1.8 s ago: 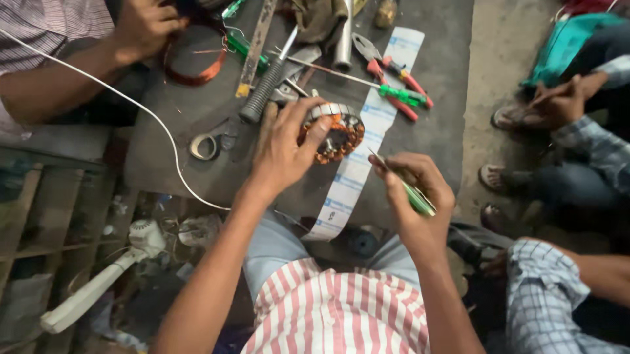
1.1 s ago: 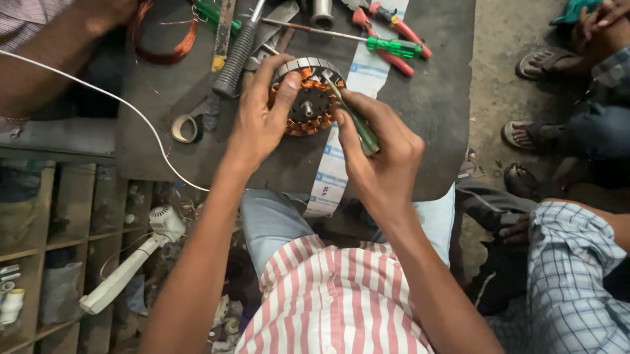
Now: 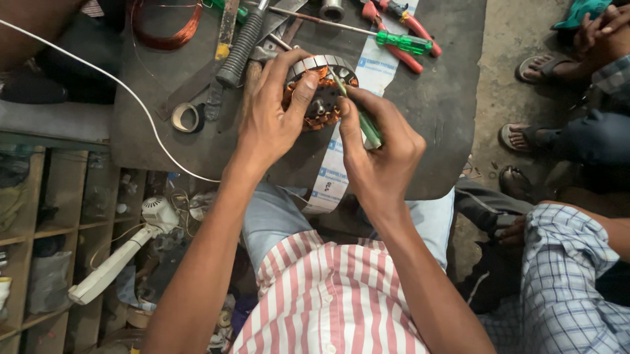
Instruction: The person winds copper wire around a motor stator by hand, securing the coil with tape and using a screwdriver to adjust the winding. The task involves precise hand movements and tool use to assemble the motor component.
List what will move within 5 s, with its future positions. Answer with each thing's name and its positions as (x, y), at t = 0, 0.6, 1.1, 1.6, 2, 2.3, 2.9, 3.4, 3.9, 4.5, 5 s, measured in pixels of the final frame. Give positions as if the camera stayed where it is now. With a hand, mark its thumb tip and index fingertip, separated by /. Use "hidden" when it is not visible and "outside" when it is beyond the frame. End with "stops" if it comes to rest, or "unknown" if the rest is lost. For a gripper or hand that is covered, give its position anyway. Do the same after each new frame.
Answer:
short green-handled screwdriver: (357, 110) (351, 112) (354, 110) (348, 119) (348, 115) (352, 114) (348, 118) (348, 117) (354, 115) (350, 113) (348, 112)
left hand: (315, 77)/(305, 56) (313, 78)/(307, 56) (314, 79)/(307, 56) (318, 83)/(310, 61) (320, 82)/(310, 59) (317, 83)/(309, 59) (320, 84)/(311, 61) (322, 89)/(314, 64) (316, 80)/(308, 56) (320, 84)/(313, 60) (319, 85)/(312, 61)
right hand: (345, 105)/(353, 89) (340, 110)/(348, 94) (342, 108)/(351, 93) (334, 120)/(347, 101) (335, 114)/(345, 97) (341, 112)/(348, 95) (336, 114)/(347, 89) (338, 119)/(342, 93) (347, 116)/(354, 94) (343, 117)/(348, 87) (342, 118)/(349, 89)

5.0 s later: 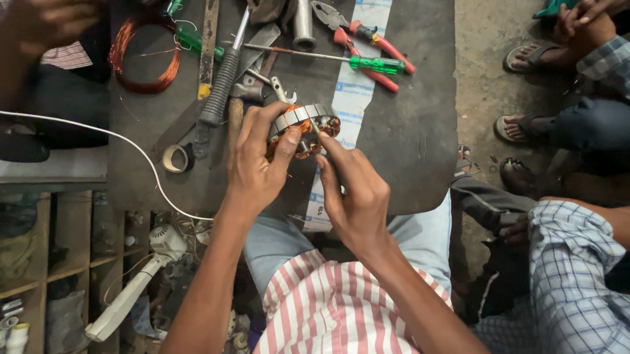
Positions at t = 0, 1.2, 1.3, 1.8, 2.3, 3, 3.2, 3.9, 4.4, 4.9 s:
motor stator with copper windings: (304, 129) (308, 127) (308, 127) (307, 128) (304, 128) (306, 130) (308, 132) (308, 140) (307, 150) (314, 143)
short green-handled screwdriver: (328, 154) (328, 155) (329, 154) (327, 156) (325, 156) (327, 159) (327, 161) (346, 187) (388, 156) (404, 112)
left hand: (297, 129)/(287, 105) (301, 134)/(293, 110) (301, 134)/(292, 111) (298, 138)/(289, 112) (296, 135)/(292, 108) (300, 140)/(296, 114) (304, 142)/(300, 114) (305, 153)/(301, 126) (317, 174)/(312, 142) (311, 176)/(327, 148)
right hand: (323, 159)/(325, 134) (324, 166)/(327, 139) (324, 166)/(327, 137) (325, 169)/(323, 136) (322, 165)/(321, 137) (326, 172)/(325, 140) (324, 171)/(323, 138) (343, 197)/(352, 173) (380, 168)/(388, 145) (396, 124)/(399, 85)

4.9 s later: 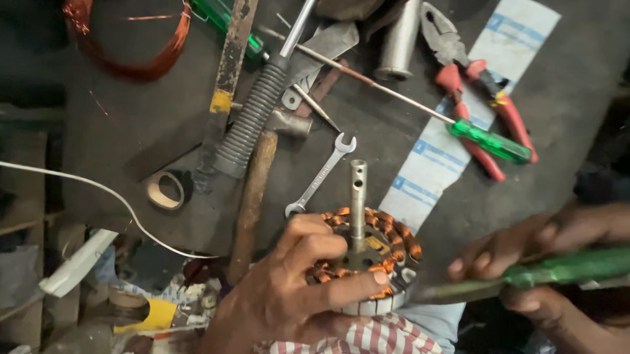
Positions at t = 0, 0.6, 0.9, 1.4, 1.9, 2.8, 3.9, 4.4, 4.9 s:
motor stator with copper windings: (362, 261) (367, 244) (366, 240) (366, 240) (364, 241) (360, 243) (377, 262) (386, 252) (388, 252)
short green-handled screwdriver: (527, 276) (460, 208) (447, 204) (436, 197) (430, 190) (407, 198) (462, 306) (452, 323) (453, 332)
left hand: (355, 333)/(384, 285) (374, 299)/(388, 277) (374, 296)/(390, 272) (369, 290)/(384, 268) (365, 282)/(381, 264) (363, 300)/(381, 258) (394, 288)/(394, 246) (404, 261)/(403, 225) (405, 263)/(404, 228)
right hand: (501, 280)/(531, 220) (448, 229)/(490, 122) (437, 230)/(478, 121) (424, 220)/(448, 136) (420, 216)/(451, 117) (409, 225)/(411, 138) (450, 300)/(494, 299) (444, 317)/(452, 302) (439, 322)/(447, 306)

